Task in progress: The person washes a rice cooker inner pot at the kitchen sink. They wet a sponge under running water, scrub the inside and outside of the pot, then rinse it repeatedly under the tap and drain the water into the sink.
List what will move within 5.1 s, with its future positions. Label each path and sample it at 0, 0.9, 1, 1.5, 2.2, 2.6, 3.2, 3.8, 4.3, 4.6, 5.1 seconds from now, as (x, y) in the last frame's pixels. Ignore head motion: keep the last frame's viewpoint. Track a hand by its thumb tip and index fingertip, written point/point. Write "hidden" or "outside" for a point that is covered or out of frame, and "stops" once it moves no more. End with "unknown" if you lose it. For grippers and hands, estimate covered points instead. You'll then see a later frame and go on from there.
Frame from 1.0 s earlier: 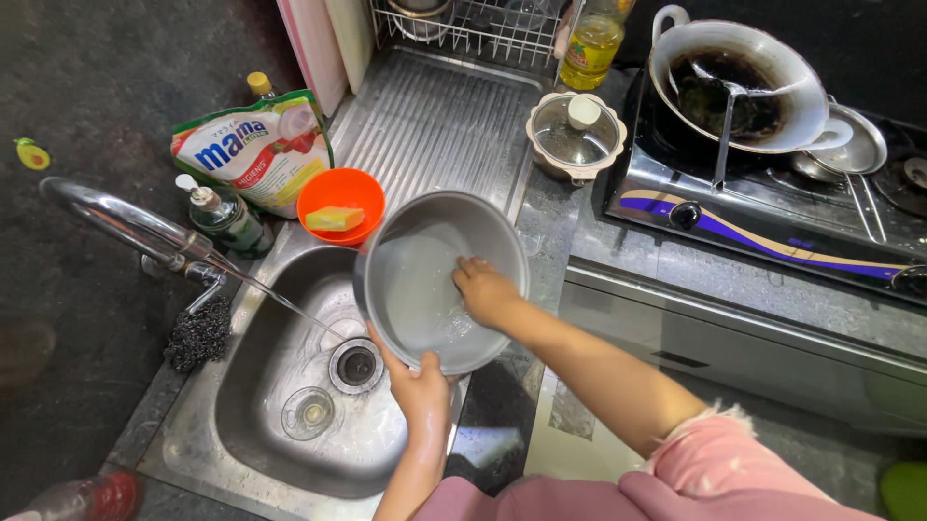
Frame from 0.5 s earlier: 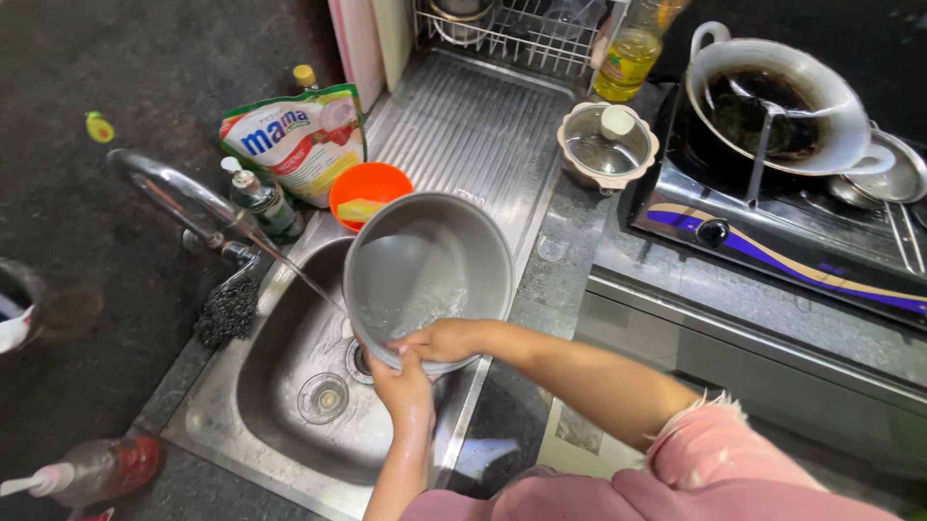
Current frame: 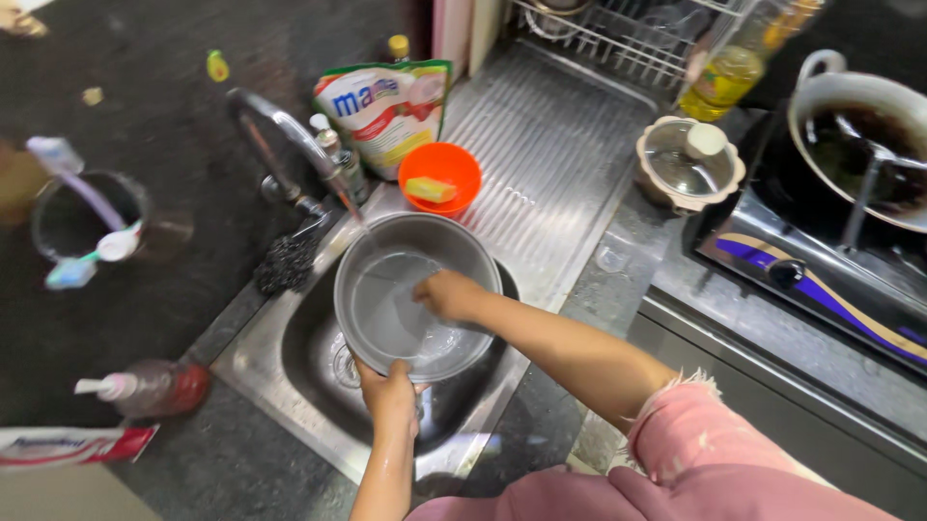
gray rice cooker inner pot: (419, 297) (372, 305) (390, 316) (448, 298) (438, 323) (378, 327) (323, 308) (408, 305) (441, 226) (440, 224) (435, 246)
left hand: (404, 366)/(359, 332) (357, 374)/(301, 343) (369, 377)/(346, 352) (408, 346)/(411, 337) (368, 336)/(377, 336) (339, 337)/(316, 307) (373, 366)/(316, 324) (339, 353)/(313, 312) (467, 298)/(459, 280) (451, 283)/(434, 261) (390, 289)/(337, 263)
right hand: (428, 302)/(419, 299) (439, 291)/(436, 264) (459, 290)/(452, 265) (487, 277)/(482, 232) (502, 291)/(492, 276) (448, 320)/(445, 315) (376, 249)/(401, 255) (477, 301)/(466, 276) (512, 267)/(524, 210) (509, 264)/(518, 206) (507, 244)/(495, 186)

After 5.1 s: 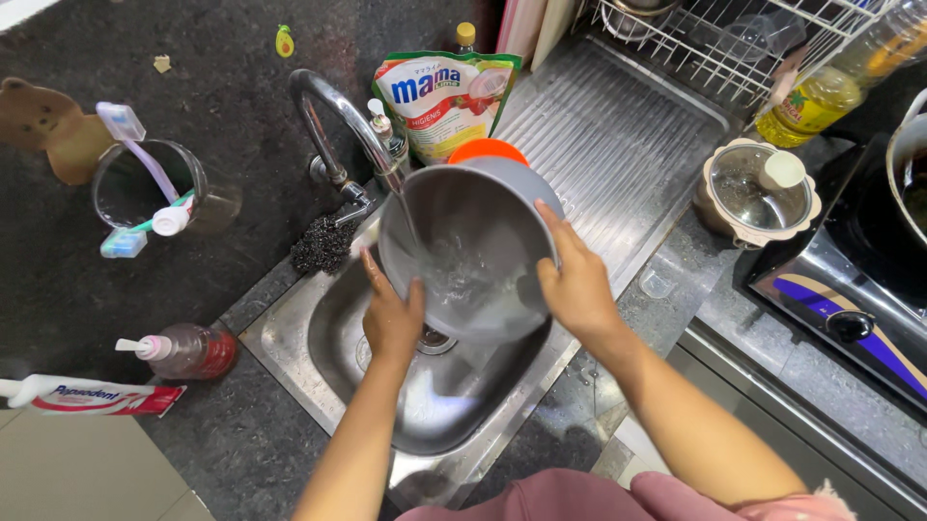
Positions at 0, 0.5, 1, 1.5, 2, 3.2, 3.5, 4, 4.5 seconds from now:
gray rice cooker inner pot: (471, 249) (466, 324) (375, 307) (368, 318) (432, 312) (518, 237) (534, 233) (542, 229) (522, 256)
left hand: (418, 285)/(368, 252) (381, 327)/(384, 307) (372, 351)/(331, 329) (429, 377)/(375, 369) (399, 384)/(367, 372) (444, 278)/(444, 273) (373, 223)/(351, 212) (409, 234)/(347, 190) (468, 271)/(463, 268)
right hand: (547, 259)/(543, 198) (532, 296)/(530, 280) (425, 261)/(433, 271) (392, 240)/(414, 241) (472, 256)/(486, 243) (536, 292)/(541, 302) (553, 282)/(556, 298) (562, 287)/(554, 290) (547, 321)/(548, 327)

